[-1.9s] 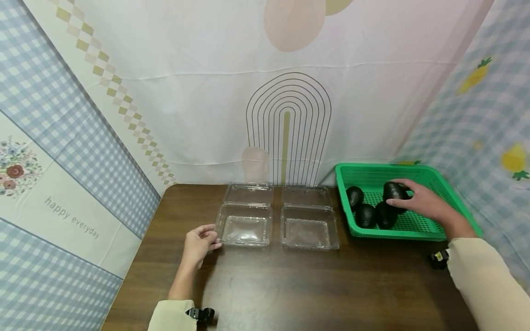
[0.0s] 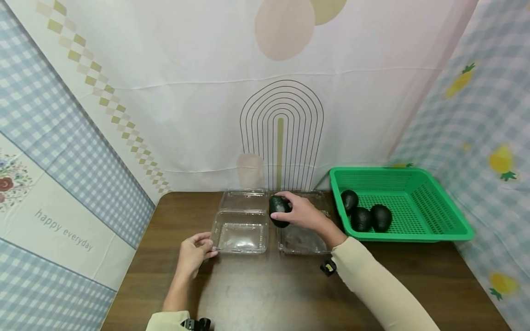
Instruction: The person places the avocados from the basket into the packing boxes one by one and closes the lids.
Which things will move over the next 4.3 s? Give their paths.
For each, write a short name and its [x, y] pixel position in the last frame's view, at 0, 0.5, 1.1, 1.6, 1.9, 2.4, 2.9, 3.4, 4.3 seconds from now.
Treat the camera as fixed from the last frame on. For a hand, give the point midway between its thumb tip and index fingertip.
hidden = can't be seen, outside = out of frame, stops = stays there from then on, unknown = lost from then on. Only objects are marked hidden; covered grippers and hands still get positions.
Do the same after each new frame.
dark avocado: [280, 211] [261, 218] [241, 226] [234, 230] stops
right hand: [275, 204] [256, 212] [238, 222] [231, 224] [230, 223] [230, 235] [232, 228] [236, 211] [275, 210]

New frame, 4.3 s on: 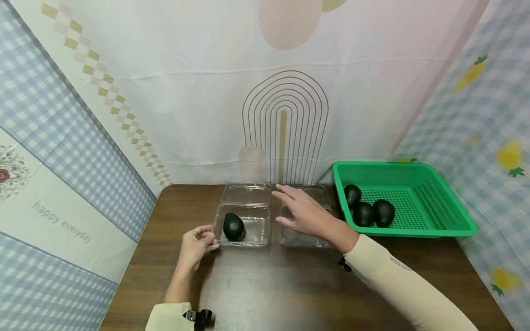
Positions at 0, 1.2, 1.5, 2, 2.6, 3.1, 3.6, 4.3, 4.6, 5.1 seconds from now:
dark avocado: [383, 212] [383, 212] [383, 212] [383, 212] [384, 213] [385, 214] [384, 214] [387, 211] [387, 205] [380, 196]
right hand: [277, 205] [365, 187] [374, 185] [377, 190] [377, 196] [380, 200] [379, 200] [387, 198] [387, 193] [381, 185]

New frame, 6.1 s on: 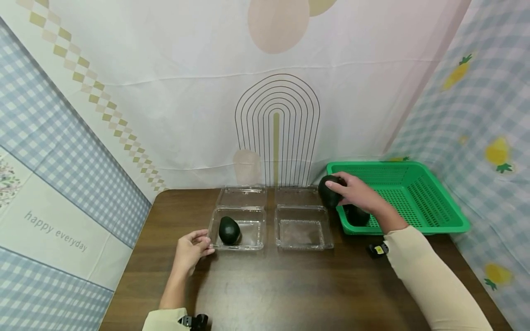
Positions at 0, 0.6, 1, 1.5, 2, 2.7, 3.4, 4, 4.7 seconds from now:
dark avocado: [331, 191] [293, 201] [270, 208] [254, 215] [248, 222] [246, 230] stops
right hand: [328, 180] [291, 190] [268, 197] [251, 205] [244, 212] [241, 218] [244, 217] [249, 201] [268, 183]

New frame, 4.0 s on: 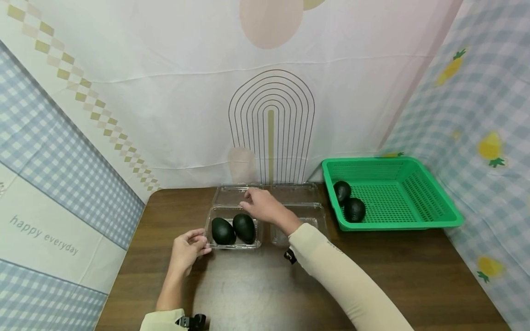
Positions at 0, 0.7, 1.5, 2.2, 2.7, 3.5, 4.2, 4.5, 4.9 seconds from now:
right hand: [245, 200] [264, 181] [262, 182] [265, 183] [264, 184] [263, 184] [262, 190] [261, 196] [259, 202]

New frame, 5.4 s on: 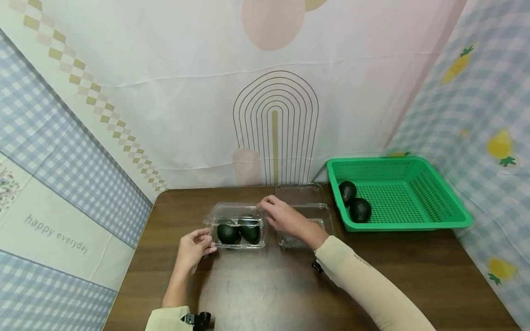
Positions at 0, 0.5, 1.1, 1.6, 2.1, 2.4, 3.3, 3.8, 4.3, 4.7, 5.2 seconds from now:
left hand: [213, 235] [207, 227] [213, 231] [213, 232] [212, 234] [213, 234] [213, 235] [213, 235] [210, 233] [207, 226] [216, 219]
right hand: [263, 213] [263, 219] [267, 222] [269, 246] [267, 246] [265, 245] [261, 245] [260, 246] [265, 249] [276, 241] [311, 217]

